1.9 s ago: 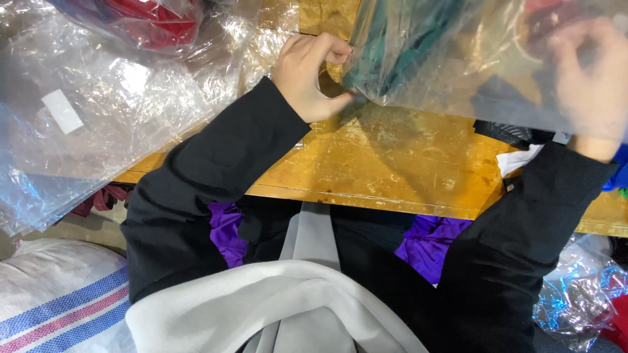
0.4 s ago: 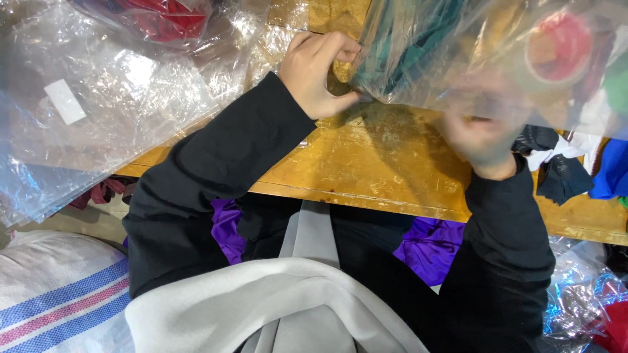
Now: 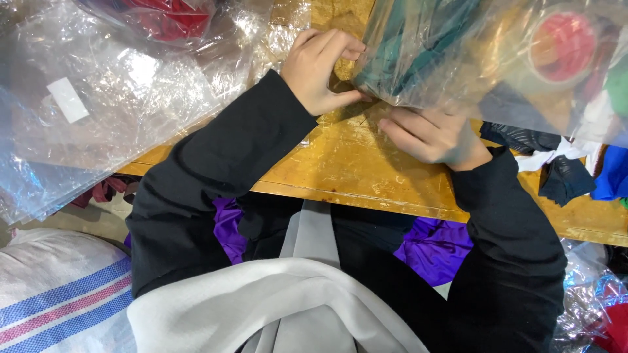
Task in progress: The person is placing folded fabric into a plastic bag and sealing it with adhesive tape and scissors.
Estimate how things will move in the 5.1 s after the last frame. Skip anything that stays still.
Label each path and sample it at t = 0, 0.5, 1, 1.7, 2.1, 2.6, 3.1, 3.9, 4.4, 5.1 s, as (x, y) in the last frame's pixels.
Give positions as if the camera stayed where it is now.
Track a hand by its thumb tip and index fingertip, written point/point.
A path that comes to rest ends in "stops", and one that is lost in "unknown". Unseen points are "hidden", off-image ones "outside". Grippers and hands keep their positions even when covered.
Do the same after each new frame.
left hand: (367, 96)/(360, 54) (366, 98)/(359, 54) (367, 97)/(359, 55) (367, 97)/(358, 56) (368, 97)/(358, 56) (368, 97)/(359, 56) (367, 97)/(359, 54) (366, 91)/(363, 51) (366, 89)/(367, 44) (365, 82)/(371, 40)
right hand: (390, 119)/(385, 121) (383, 122)/(377, 123) (373, 112)/(381, 113) (379, 127)/(382, 128) (376, 115)/(382, 118) (376, 108)/(384, 111) (373, 106)/(379, 105) (377, 100)/(388, 116) (379, 97)/(382, 105) (376, 91)/(377, 91)

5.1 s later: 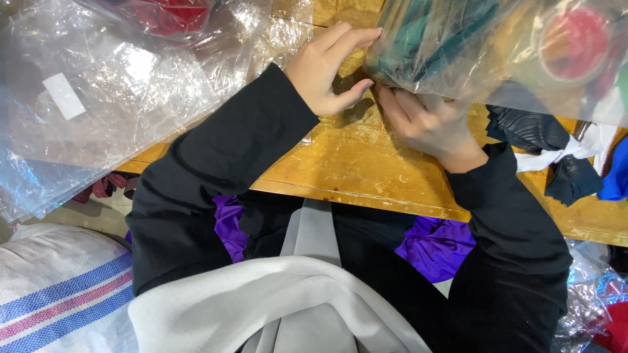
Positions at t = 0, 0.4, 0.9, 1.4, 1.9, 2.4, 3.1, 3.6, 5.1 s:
clear plastic bag of green and blue fabric: (434, 35) (434, 35) (438, 33) (435, 30) (416, 11) (413, 22) (417, 41) (415, 53) (386, 103)
left hand: (371, 77)/(378, 33) (372, 77)/(378, 36) (382, 84)/(391, 12) (406, 121)/(376, 11) (370, 62)/outside (362, 29)/outside (381, 71)/outside (376, 74)/outside (340, 33)/(349, 38)
right hand: (382, 86)/(382, 87) (393, 94)/(393, 98) (406, 92)/(465, 62) (433, 51)/(467, 22) (448, 40)/outside (450, 55)/outside (430, 93)/(450, 47) (445, 103)/(465, 39) (440, 68)/(437, 49)

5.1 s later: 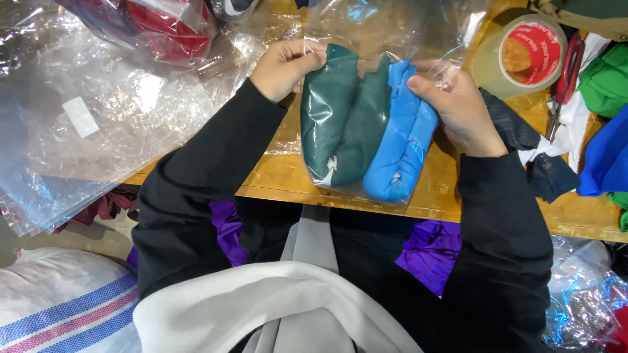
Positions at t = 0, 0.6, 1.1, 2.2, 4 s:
clear plastic bag of green and blue fabric: (368, 113) (362, 119) (362, 133) (365, 139) (365, 15)
left hand: (324, 55)/(332, 59) (319, 69)/(297, 74) (310, 59)/(290, 56) (371, 161)/(383, 108) unknown
right hand: (411, 79)/(409, 65) (412, 82)/(407, 65) (419, 72)/(417, 58) (491, 82)/(514, 76) (401, 59)/(433, 19)

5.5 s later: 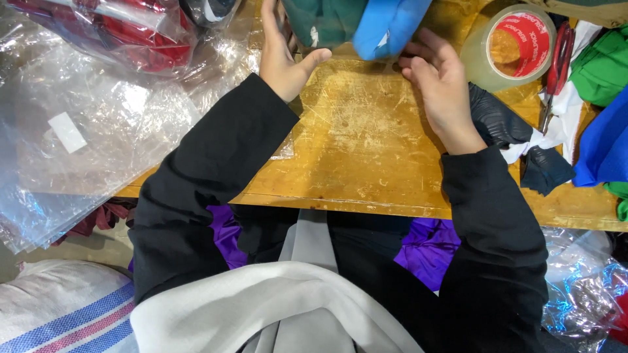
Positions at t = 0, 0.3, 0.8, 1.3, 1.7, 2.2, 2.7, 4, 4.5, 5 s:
roll of clear tape with red core: (509, 48) (509, 48) (509, 48) (509, 48) (511, 42) (475, 57) (397, 78) (385, 107) (381, 115) (388, 111)
left hand: (331, 47)/outside (331, 46)/outside (331, 47)/outside (326, 44)/outside (326, 38)/outside (333, 52)/(317, 8) (364, 128)/(367, 88) (367, 115)/(348, 86) (376, 147)/(350, 115) (371, 141)/(357, 111)
right hand: (415, 58)/(420, 29) (412, 43)/(418, 13) (417, 36)/(419, 32) (411, 64)/(416, 24) (476, 74)/(508, 66) (441, 92)/(479, 94) (469, 77)/(411, 65) (392, 135)/(388, 116) (389, 135)/(379, 118) (399, 131)/(388, 113)

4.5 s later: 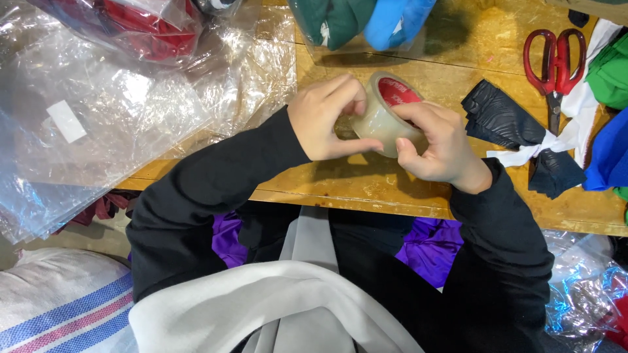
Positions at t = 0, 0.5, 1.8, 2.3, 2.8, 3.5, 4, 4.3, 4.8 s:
roll of clear tape with red core: (391, 114) (397, 110) (403, 95) (404, 94) (409, 90) (406, 93) (407, 90) (408, 92) (426, 103)
left hand: (384, 147)/(359, 113) (378, 141)/(366, 109) (365, 110)/(366, 109) (364, 103)/(363, 98) (378, 117)/(380, 98) (374, 105)/(374, 87) (375, 94)/(365, 91) (367, 96)/(366, 91) (369, 91)/(367, 89)
right hand: (397, 134)/(387, 117) (407, 130)/(397, 111) (404, 119)/(401, 99) (403, 119)/(401, 99) (410, 112)/(411, 91) (401, 120)/(403, 100) (400, 116)/(403, 98) (396, 119)/(402, 102) (414, 141)/(422, 126)

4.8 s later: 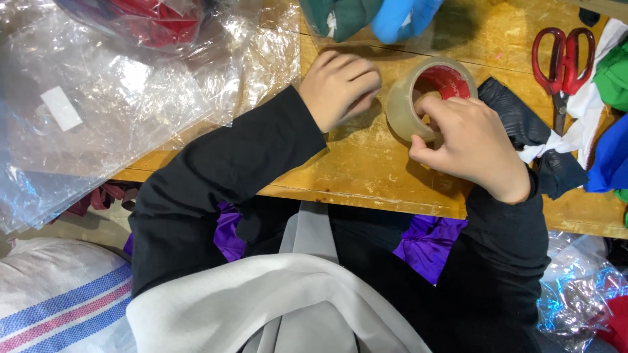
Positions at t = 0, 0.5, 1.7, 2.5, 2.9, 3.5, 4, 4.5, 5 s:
roll of clear tape with red core: (432, 101) (423, 104) (435, 94) (458, 76) stops
red-handled scissors: (561, 81) (561, 81) (561, 81) (561, 81) (560, 71) (587, 68) (412, 102) (381, 98) (380, 99)
left hand: (374, 87)/(372, 85) (375, 102)/(375, 97) (383, 94)/(378, 91) (356, 78)/(351, 85) (360, 84)/(358, 83) (365, 101)/(356, 97) stops
right hand: (417, 139)/(426, 124) (377, 122)/(389, 97) (400, 117)/(403, 90) (457, 131)/(459, 111) (540, 57)/(576, 51) (599, 78)/(590, 80) (463, 177)/(445, 67) (417, 141)/(401, 71) (422, 138)/(408, 71)

